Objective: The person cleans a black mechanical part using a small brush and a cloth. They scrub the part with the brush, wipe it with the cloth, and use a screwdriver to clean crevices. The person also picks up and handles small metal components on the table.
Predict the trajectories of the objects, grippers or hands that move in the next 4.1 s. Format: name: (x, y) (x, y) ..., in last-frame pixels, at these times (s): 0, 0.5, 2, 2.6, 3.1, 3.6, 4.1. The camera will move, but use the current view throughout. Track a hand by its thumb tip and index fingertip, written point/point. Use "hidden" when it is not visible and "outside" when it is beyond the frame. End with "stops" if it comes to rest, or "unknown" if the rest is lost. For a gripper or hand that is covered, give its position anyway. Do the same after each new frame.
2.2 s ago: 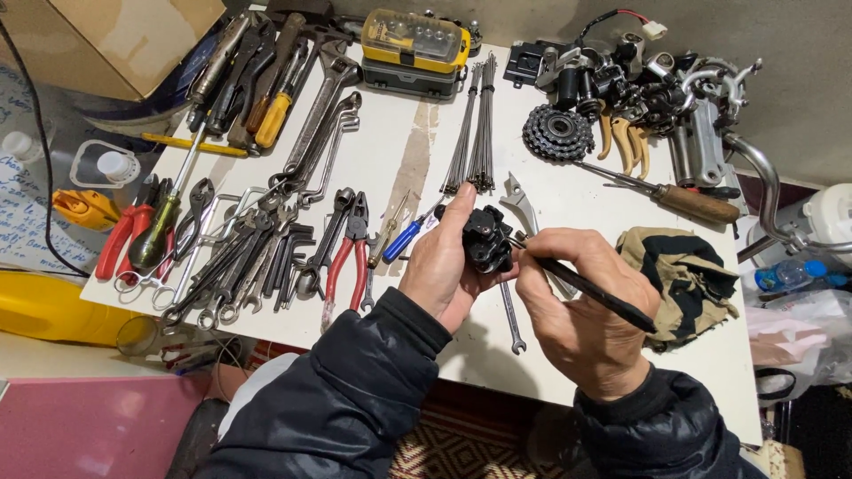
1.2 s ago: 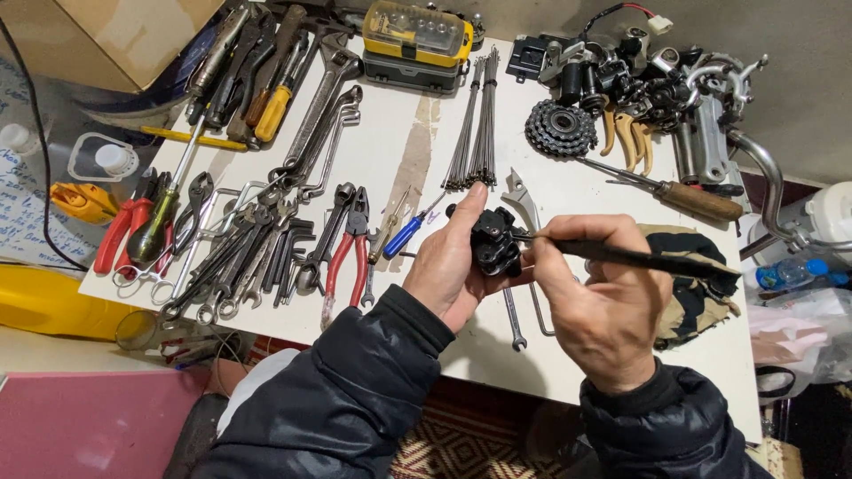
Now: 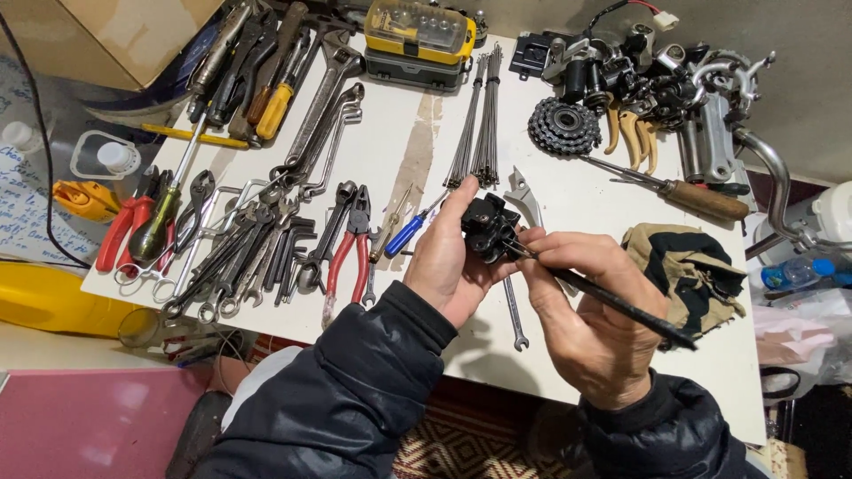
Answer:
black mechanical part: (490, 228) (494, 231) (505, 241) (505, 240) (505, 240) (497, 238) (467, 219)
thin black-handled brush tool: (606, 297) (593, 307) (625, 238) (617, 235) (616, 236) (649, 230) (611, 230)
small black and metal component: hidden hidden hidden hidden (534, 252) (553, 235) (550, 253)
left hand: (473, 176)/(509, 208) (478, 178)/(509, 207) (495, 183)/(523, 223) (490, 183)/(509, 213) (494, 184)/(513, 221) (491, 183)/(498, 201) (453, 165)/(469, 194)
right hand: (528, 262)/(542, 261) (531, 265)/(535, 263) (556, 241)/(569, 235) (574, 237)/(578, 228) (578, 241)/(582, 232) (603, 229)/(609, 226) (569, 248)/(575, 235)

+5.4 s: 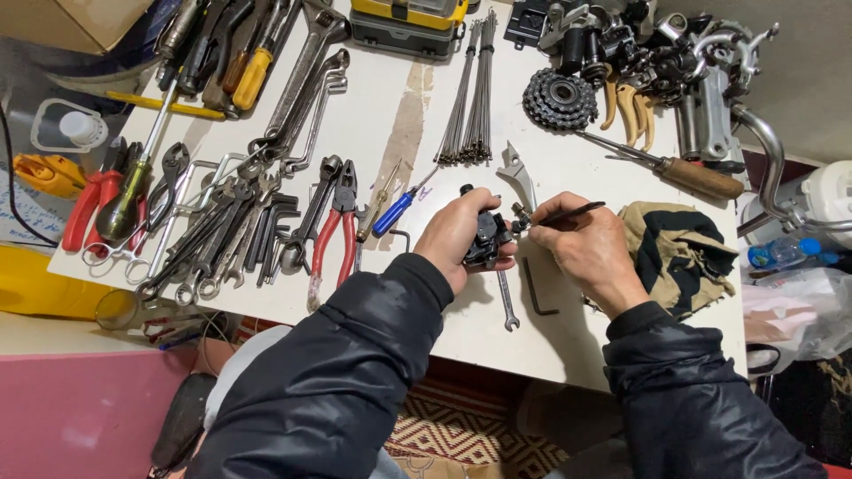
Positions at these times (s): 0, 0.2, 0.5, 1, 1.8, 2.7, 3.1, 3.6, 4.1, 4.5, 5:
black mechanical part: (486, 236) (497, 235) (509, 233) (506, 230) (466, 200) (369, 159) (364, 160) (372, 165) (383, 169) (383, 170) (388, 176)
thin black-handled brush tool: (566, 214) (572, 218) (572, 222) (590, 211) (574, 202) (475, 216) (465, 211) (514, 190) (518, 192) (525, 195) (534, 195)
left hand: (498, 200)/(497, 212) (512, 199)/(511, 212) (523, 206)/(519, 217) (520, 201)/(513, 215) (454, 148)/(483, 179) (330, 98)/(366, 127) (328, 97)/(359, 126) (343, 101)/(366, 123) (361, 105)/(376, 130) (364, 106)/(377, 129) (384, 117)/(393, 136)
right hand: (531, 237)/(531, 222) (537, 242)/(535, 225) (537, 243)/(533, 227) (549, 235)/(550, 217) (528, 211)/(530, 203) (456, 228)/(449, 208) (444, 219)/(445, 201) (478, 200)/(492, 190) (485, 202)/(496, 195) (493, 203)/(504, 192) (500, 205)/(512, 192)

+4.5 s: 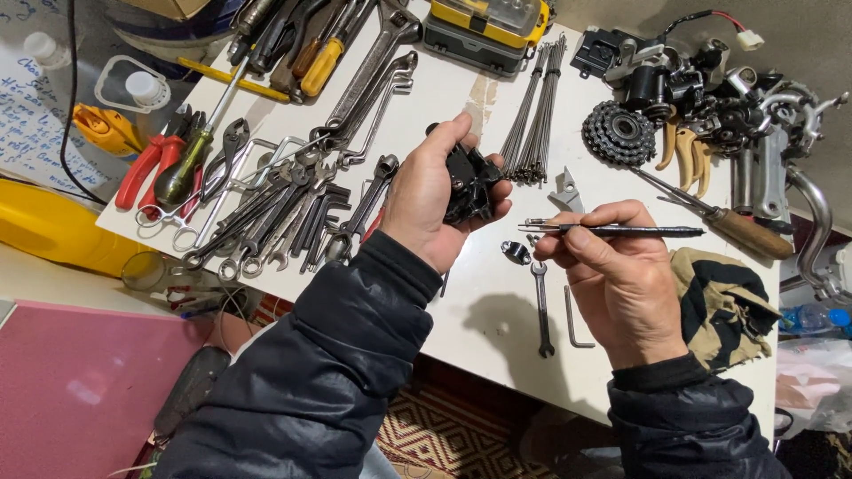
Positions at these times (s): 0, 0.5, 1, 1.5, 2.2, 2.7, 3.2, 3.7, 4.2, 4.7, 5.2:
black mechanical part: (467, 182) (472, 190) (484, 196) (488, 199) (509, 205) (529, 223) (563, 258) (568, 274) (565, 268) (582, 272) (600, 284)
thin black-handled brush tool: (612, 232) (623, 233) (642, 240) (501, 292) (514, 279) stops
tan and black striped cloth: (722, 306) (722, 306) (722, 306) (722, 306) (722, 306) (722, 306) (707, 317) (700, 314) (738, 312) (771, 321) (676, 338)
left hand: (463, 117)/(469, 142) (483, 131)/(484, 151) (496, 137)/(493, 157) (497, 134)/(494, 155) (525, 142)/(516, 163) (549, 155)/(540, 176) (580, 191)/(574, 218) (577, 216)/(598, 262) (557, 212)/(589, 261) (599, 214)/(589, 236) (620, 230)/(615, 274)
right hand: (575, 234)/(589, 225) (580, 237)/(596, 225) (582, 242)/(600, 230) (500, 274)/(482, 278) (479, 280)/(475, 278) (637, 280)/(643, 267) (699, 350)/(720, 327) (713, 334)/(723, 325) (816, 290)/(837, 290) outside (628, 334)/(625, 302)

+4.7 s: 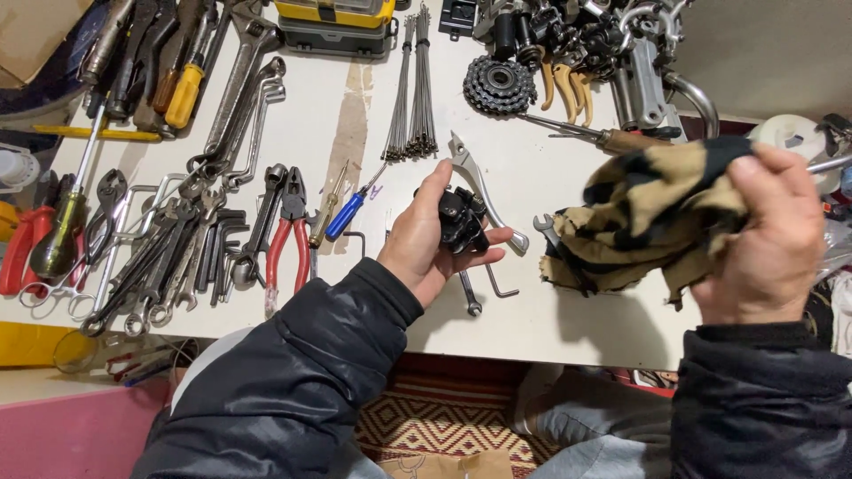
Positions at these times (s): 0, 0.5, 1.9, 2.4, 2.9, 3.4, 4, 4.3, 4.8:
black mechanical part: (461, 221) (472, 227) (463, 220) (468, 221) (473, 215) (468, 214) (442, 197) (400, 185) (380, 167)
tan and black striped cloth: (650, 217) (560, 258) (527, 257) (536, 235) (522, 269) (513, 249) (635, 216) (627, 239) (602, 259)
left hand: (448, 161)/(465, 186) (470, 171)/(485, 214) (455, 156)/(470, 199) (456, 171)/(460, 209) (469, 166)/(479, 196) (459, 168)/(480, 193) (418, 131)/(441, 139) (369, 138)/(400, 146) (357, 113)/(374, 136)
right hand: (742, 166)/(749, 152) (498, 266)/(493, 237) (550, 239)/(534, 212) (504, 254)/(489, 241) (511, 270)/(507, 232) (537, 257)/(519, 250) (712, 156)/(718, 126) (697, 179)/(703, 155) (646, 164)/(658, 137)

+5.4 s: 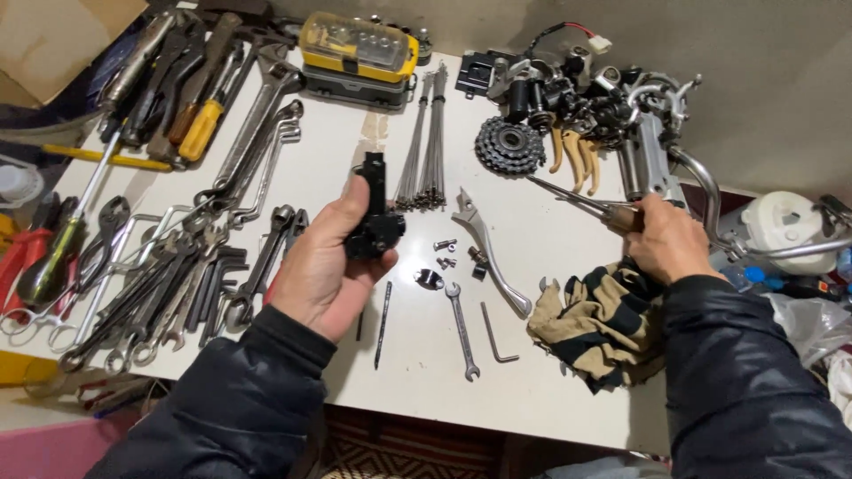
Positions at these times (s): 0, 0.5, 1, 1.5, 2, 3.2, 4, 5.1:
black mechanical part: (373, 213) (368, 201) (398, 212) (403, 213) (405, 215) (422, 232) stops
wooden-handled screwdriver: (610, 212) (703, 204) (495, 444) (469, 452) (461, 459) (463, 476) (469, 471) outside
left hand: (359, 180)/(375, 198) (337, 173)/(366, 168) (370, 184)/(404, 182) (375, 186)/(412, 190) (374, 188)/(419, 186) (402, 199)/(429, 190) (394, 199)/(436, 193) (404, 201)/(438, 191)
right hand: (636, 237)/(644, 215) (714, 248)/(720, 224) outside/(541, 424) outside/(513, 431) outside/(511, 431) outside/(525, 444) outside/(524, 442) outside/(512, 456)

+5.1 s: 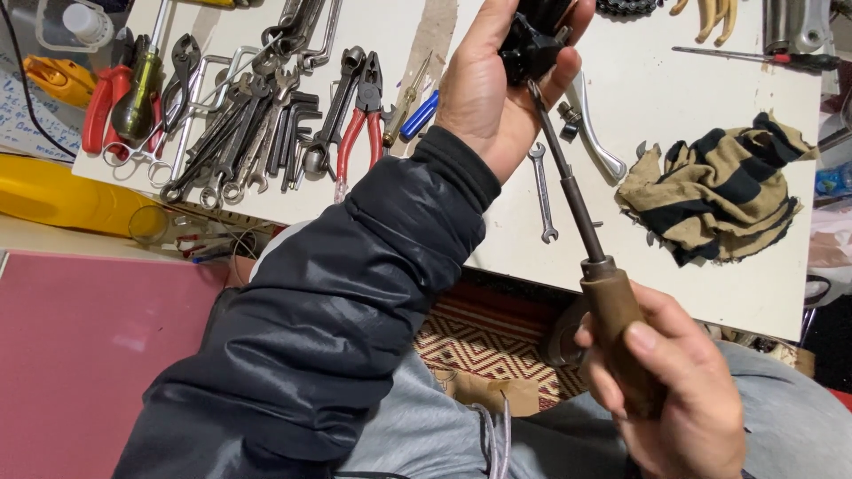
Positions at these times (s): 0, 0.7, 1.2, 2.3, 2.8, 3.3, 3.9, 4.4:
black mechanical part: (535, 40) (541, 35) (540, 32) (508, 24) (518, 22) (514, 18) (505, 13) (501, 11)
wooden-handled screwdriver: (598, 265) (589, 271) (581, 258) (570, 250) (573, 255) (589, 245) (567, 246) (569, 245)
right hand: (638, 334)/(605, 288) (631, 313)/(555, 281) (570, 308)/(604, 253) (627, 303)/(559, 309) (587, 319)/(625, 267) (597, 303)/(632, 262) (618, 312)/(564, 276) (632, 302)/(597, 262)

